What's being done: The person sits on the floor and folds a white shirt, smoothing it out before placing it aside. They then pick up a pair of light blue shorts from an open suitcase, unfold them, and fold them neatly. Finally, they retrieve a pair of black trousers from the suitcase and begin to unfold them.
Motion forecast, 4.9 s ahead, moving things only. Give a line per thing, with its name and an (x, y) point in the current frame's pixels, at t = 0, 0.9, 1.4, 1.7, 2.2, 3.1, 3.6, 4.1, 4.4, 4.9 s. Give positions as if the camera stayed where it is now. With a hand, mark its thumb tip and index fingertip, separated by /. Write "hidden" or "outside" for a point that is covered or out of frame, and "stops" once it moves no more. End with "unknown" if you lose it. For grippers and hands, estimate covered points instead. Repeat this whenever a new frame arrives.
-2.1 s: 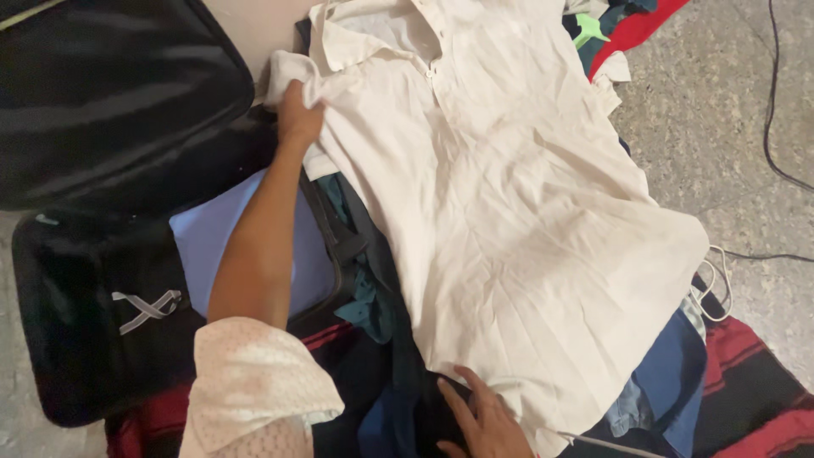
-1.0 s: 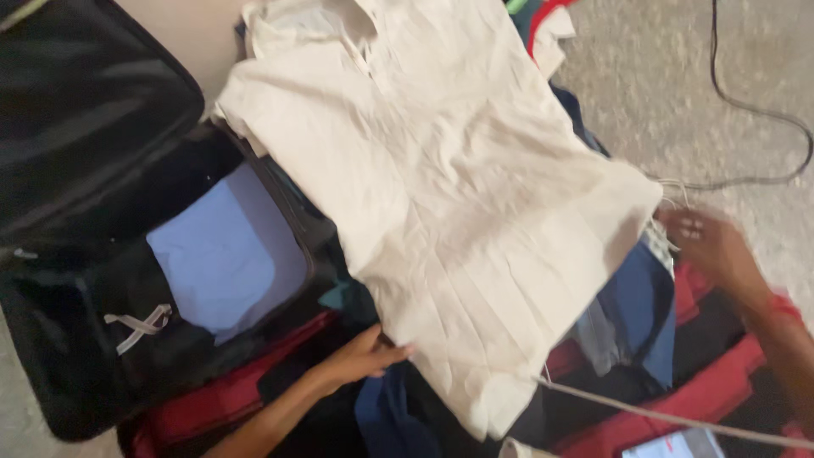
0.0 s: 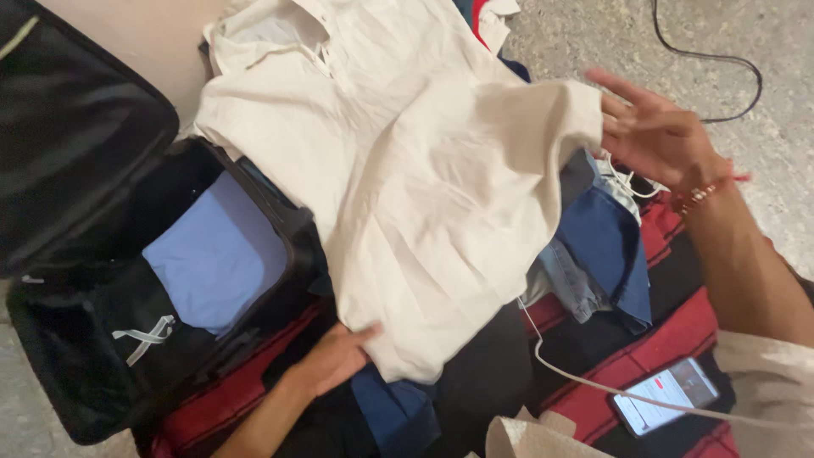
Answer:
white collared shirt: (401, 153) (382, 165) (396, 178) (407, 166) (405, 177) (399, 157) (396, 150) (404, 156) (416, 174) (416, 174)
left hand: (376, 321)/(389, 301) (375, 329)/(387, 330) (388, 359)/(385, 339) (388, 361)/(387, 340) (323, 261)/(305, 262) (226, 51)/(204, 48) (291, 56)/(285, 22) (288, 285)/(285, 252) (270, 317)/(255, 303) (267, 324)/(253, 310)
right hand: (617, 126)/(589, 89) (501, 212)/(506, 182) (610, 168)/(611, 159) (614, 171)/(613, 163) (604, 116)/(601, 103) (321, 39)/(302, 17) (314, 25)/outside (339, 78)/(320, 58) (497, 144)/(490, 139) (404, 429)/(392, 413)

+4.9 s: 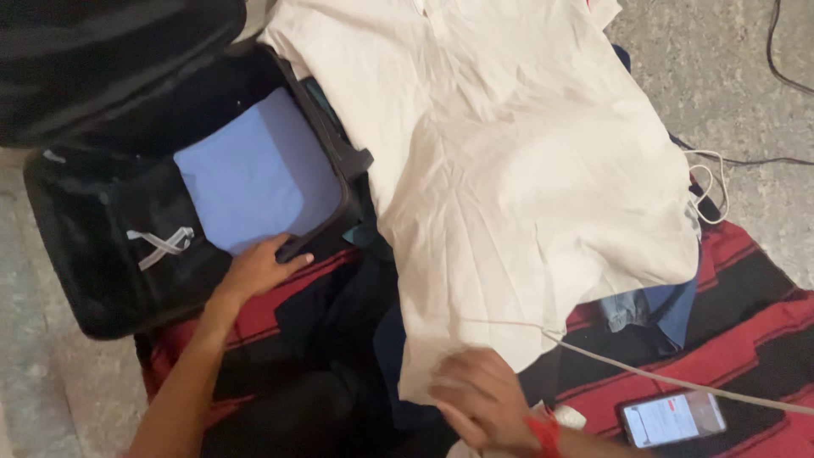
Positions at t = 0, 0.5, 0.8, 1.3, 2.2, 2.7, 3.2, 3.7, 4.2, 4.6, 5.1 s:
white collared shirt: (502, 140) (502, 140) (502, 140) (502, 140) (502, 140) (502, 140) (498, 161) (490, 149) (494, 151) (496, 136) (496, 136)
left hand: (309, 259)/(296, 241) (304, 261)/(290, 244) (305, 260)/(289, 243) (285, 243)/(272, 223) (424, 301)/(427, 264) (356, 118)/(343, 71) (344, 40)/(307, 24) outside outside (428, 166)/(423, 169) (473, 289)/(463, 237)
right hand: (443, 399)/(437, 381) (410, 311)/(405, 294) (408, 314)/(403, 298) (399, 342)/(401, 318) (424, 288)/(429, 285) (421, 281)/(424, 283) (393, 314)/(394, 306) (392, 319)/(395, 314) (395, 321)/(397, 316) (404, 287)/(402, 281) (525, 381)/(527, 374)

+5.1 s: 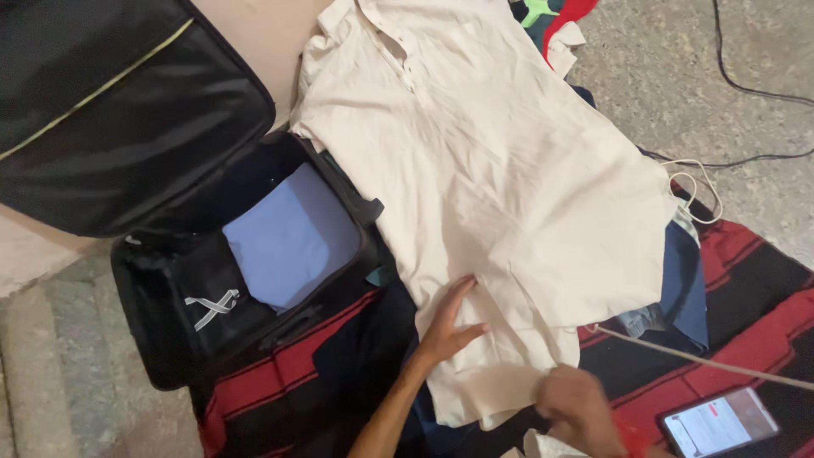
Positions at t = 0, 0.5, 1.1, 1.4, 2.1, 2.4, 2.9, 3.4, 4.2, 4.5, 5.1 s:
left hand: (487, 326)/(472, 280) (492, 329)/(468, 281) (485, 322)/(469, 279) (487, 325)/(468, 279) (296, 238)/(267, 235) (303, 269)/(263, 276) (292, 269)/(234, 291) (292, 269)/(283, 278) stops
right hand: (548, 406)/(548, 399) (601, 206)/(624, 180) (730, 322)/(726, 314) (559, 408)/(554, 402) (435, 240)/(428, 241) (431, 243)/(422, 244) (428, 242)/(419, 243) stops

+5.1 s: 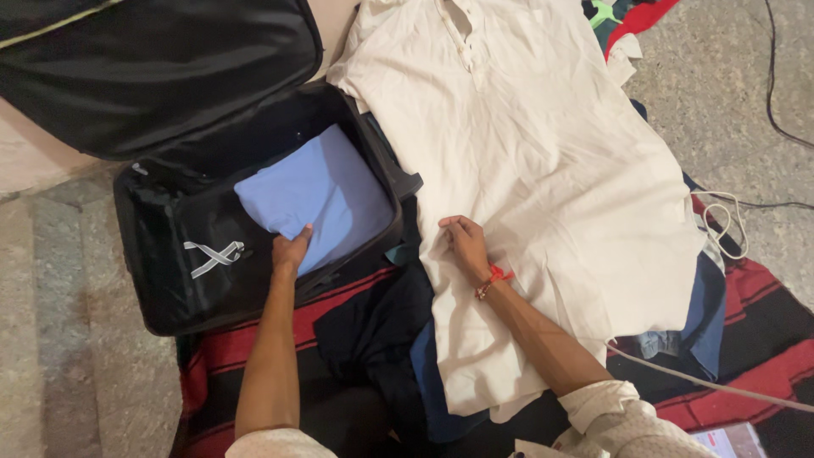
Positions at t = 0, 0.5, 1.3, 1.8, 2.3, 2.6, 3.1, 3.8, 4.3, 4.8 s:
light blue pants: (317, 198) (313, 198) (315, 197) (314, 203) (318, 201) (320, 202) (288, 194) (265, 211) (210, 243) (218, 240)
left hand: (310, 227)/(295, 238) (307, 225)/(296, 228) (310, 222)/(297, 223) (309, 228)/(298, 230) (312, 228)/(299, 235) (311, 226)/(298, 234) (266, 210)/(263, 209) (325, 237)/(278, 197) (189, 250)/(185, 236) (332, 244)/(313, 236)
right hand: (451, 223)/(441, 225) (425, 295)/(431, 298) (510, 382)/(519, 371) (433, 267)/(397, 297) (368, 379)/(366, 371) (369, 380)/(371, 379) (371, 367)/(367, 368) stops

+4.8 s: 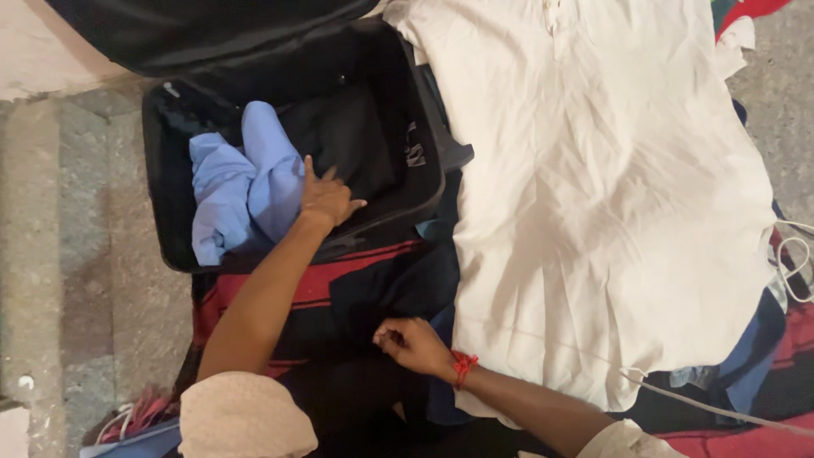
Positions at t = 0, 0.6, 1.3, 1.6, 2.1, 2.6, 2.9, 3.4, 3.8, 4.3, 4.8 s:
light blue pants: (248, 184) (254, 178) (286, 124) (376, 64) (452, 168) (415, 176) (426, 177) (427, 174) (334, 170) (355, 172) (306, 180)
left hand: (360, 207)/(342, 195) (273, 210)/(252, 190) (284, 138)/(254, 108) (305, 100)/(324, 72) (412, 189)/(374, 158) (291, 191)/(257, 161) (394, 171)/(361, 150) (334, 149)/(335, 147) (114, 143)/(110, 132) (227, 206)/(186, 176) (92, 223)/(77, 219)
right hand: (381, 342)/(377, 340) (380, 337)/(376, 335) (387, 331)/(383, 331) (433, 274)/(423, 254) (507, 202)/(506, 180) (502, 212)/(501, 191) (504, 210)/(497, 193) (510, 209)/(500, 193) stops

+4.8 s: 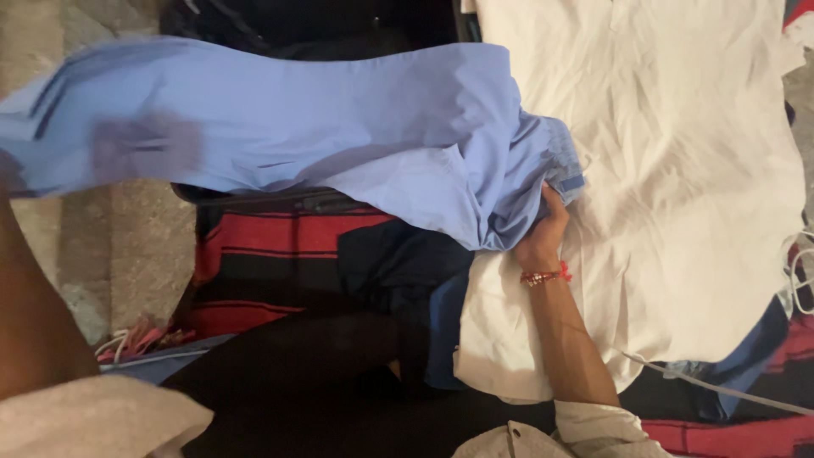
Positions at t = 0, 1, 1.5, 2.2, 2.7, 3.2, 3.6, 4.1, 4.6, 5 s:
light blue pants: (331, 127) (378, 125) (362, 146) (383, 179) (387, 188) (386, 179) (368, 176) (378, 190) stops
left hand: (100, 146)/(84, 140) (178, 186)/(168, 181) (109, 206)/(109, 202) (153, 241)/(156, 233) (164, 184)/(163, 184) (166, 169)/(162, 176) (136, 179)/(118, 173) (197, 184)/(173, 148) (191, 180)/(178, 156) (187, 172)/(177, 166)
right hand: (547, 184)/(536, 167) (467, 150)/(478, 129) (499, 171)/(504, 170) (488, 194)/(487, 198) (496, 108)/(507, 93) (502, 111)/(514, 113) (506, 171)/(521, 158) (540, 170)/(541, 155) (520, 173)/(515, 155) (521, 135)/(514, 132)

